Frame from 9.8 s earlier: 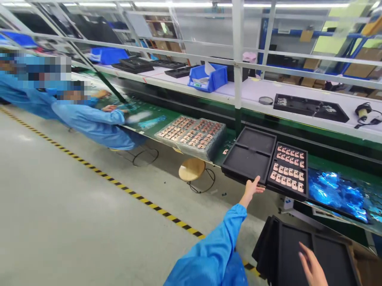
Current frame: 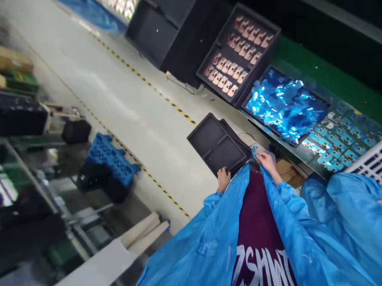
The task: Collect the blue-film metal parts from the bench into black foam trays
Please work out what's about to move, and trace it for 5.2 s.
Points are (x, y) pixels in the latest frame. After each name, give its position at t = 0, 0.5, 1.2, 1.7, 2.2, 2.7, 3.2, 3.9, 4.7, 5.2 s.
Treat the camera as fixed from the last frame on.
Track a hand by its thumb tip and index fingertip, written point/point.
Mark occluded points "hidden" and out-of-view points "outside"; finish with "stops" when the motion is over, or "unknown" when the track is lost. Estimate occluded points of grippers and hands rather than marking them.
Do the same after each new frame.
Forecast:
blue-film metal part: (254, 149) (228, 161) (217, 174) stops
bunch of blue-film metal parts: hidden hidden hidden (305, 145) (305, 145) (310, 148) (310, 148) (315, 149) (307, 155) (212, 162)
bunch of blue-film metal parts: hidden hidden hidden (322, 162) (322, 162) (320, 159) (322, 156) (333, 153) (329, 155) (231, 158)
left hand: (227, 174)/(226, 170) (219, 175)/(215, 173) (233, 167)/(233, 159) (302, 150)/(305, 146) (303, 150)/(303, 151) (306, 153)/(313, 150) (306, 151)/(308, 151) (310, 152)/(317, 149) (311, 157)/(306, 156) (215, 160)/(214, 161)
right hand: (256, 157)/(256, 157) (231, 164)/(229, 165) (259, 162)/(260, 161) (315, 170)/(317, 161) (313, 168)/(310, 165) (315, 165)/(314, 163) (316, 162)/(315, 158) (328, 160)/(324, 154) (326, 160)/(329, 156) (231, 161)/(234, 161)

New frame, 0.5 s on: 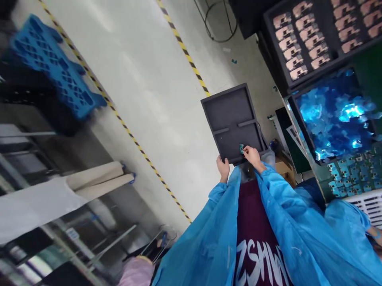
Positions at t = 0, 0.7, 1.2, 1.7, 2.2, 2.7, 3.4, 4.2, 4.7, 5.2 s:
blue-film metal part: (242, 148) (224, 156) stops
bunch of blue-film metal parts: hidden hidden (324, 165) (324, 165) (325, 169) (325, 169) (329, 171) (331, 179) (228, 144) (221, 143)
bunch of blue-film metal parts: hidden hidden (333, 187) (333, 187) (333, 184) (336, 181) (345, 183) (342, 183) (260, 152) (230, 152)
left hand: (225, 159)/(220, 154) (254, 161)/(259, 153) (322, 169)/(323, 166) (322, 170)/(320, 170) (322, 173)/(327, 172) (324, 171)/(323, 171) (325, 173)/(332, 173) (335, 183)/(331, 180) (234, 144)/(229, 144) (224, 144)/(222, 142)
right hand: (244, 152)/(242, 153) (279, 165)/(279, 163) (319, 189)/(324, 182) (319, 187)/(317, 183) (322, 185)/(322, 183) (325, 183)/(325, 179) (335, 185)/(334, 179) (334, 185)/(337, 183) (255, 154)/(256, 154) (231, 154)/(232, 154)

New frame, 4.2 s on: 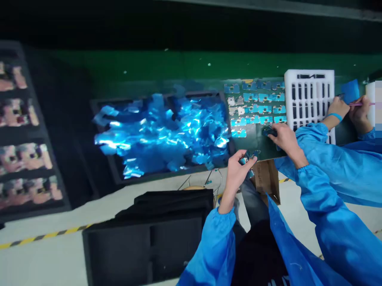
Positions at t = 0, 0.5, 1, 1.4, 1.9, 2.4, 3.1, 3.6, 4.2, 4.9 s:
bunch of blue-film metal parts: (251, 156) (163, 270) (171, 261) (168, 264) (166, 272) (170, 262) (169, 263) (173, 261) (171, 251) (171, 231)
bunch of blue-film metal parts: (269, 131) (175, 254) (186, 255) (185, 247) (185, 248) (181, 246) (181, 240) (184, 241) (180, 244) (184, 236)
left hand: (255, 158)/(250, 160) (162, 268)/(166, 265) (172, 261)/(168, 262) (168, 269)/(163, 269) (162, 278)/(158, 274) (163, 269)/(161, 266) (163, 271)/(160, 268) (166, 269)/(164, 264) (170, 254)/(166, 253) (162, 242)/(168, 233)
right hand: (271, 135)/(271, 130) (180, 253)/(186, 244) (192, 251)/(194, 245) (190, 245)/(189, 239) (188, 245)/(187, 241) (188, 239)/(184, 237) (184, 239)/(184, 229) (190, 238)/(188, 233) (175, 250)/(183, 231) (188, 234)/(187, 229)

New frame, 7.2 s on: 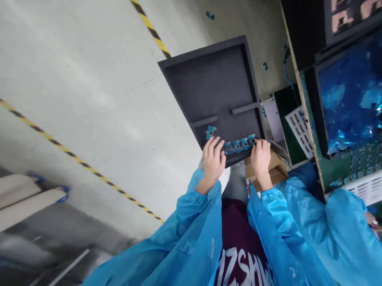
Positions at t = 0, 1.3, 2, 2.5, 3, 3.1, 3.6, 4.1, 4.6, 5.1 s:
blue-film metal part: hidden (335, 171) (335, 177) (225, 134) (217, 136) (215, 137) (208, 139) (215, 136) hidden hidden
small bunch of blue-film metal parts: hidden (340, 182) (337, 182) (268, 152) (239, 131) (236, 132) (225, 134) (224, 132) (234, 140) hidden
left hand: (224, 152)/(225, 143) (331, 174)/(333, 174) (334, 178)/(335, 175) (222, 136)/(228, 133) (211, 140)/(221, 135) (207, 143)/(218, 137) (206, 145)/(209, 137) (215, 142)/(217, 134) (246, 158)/(258, 148) (335, 162)/(336, 160)
right hand: (255, 145)/(252, 140) (323, 178)/(330, 177) (326, 176)/(325, 179) (266, 152)/(263, 145) (241, 134)/(242, 135) (240, 133)/(240, 134) (227, 135)/(227, 134) (226, 134)/(225, 133) (312, 172)/(312, 167) (329, 180)/(338, 176)

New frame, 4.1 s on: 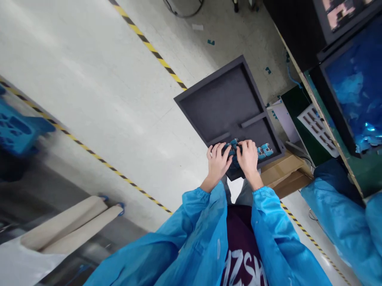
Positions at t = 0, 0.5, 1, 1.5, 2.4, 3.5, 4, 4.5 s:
small bunch of blue-film metal parts: (237, 145) (248, 152) hidden hidden hidden hidden hidden hidden
few blue-film metal parts: hidden hidden (378, 148) (374, 154) outside hidden hidden hidden
few blue-film metal parts: hidden hidden (379, 176) (369, 173) (379, 154) hidden hidden (248, 142)
left hand: (230, 155)/(231, 146) (262, 167)/(273, 157) (370, 158)/(371, 155) (369, 153)/(362, 152) (381, 154)/(372, 153) unknown
right hand: (240, 146)/(239, 145) (340, 174)/(339, 169) (366, 179)/(378, 173) (367, 176)/(367, 173) (378, 157)/(378, 154) unknown

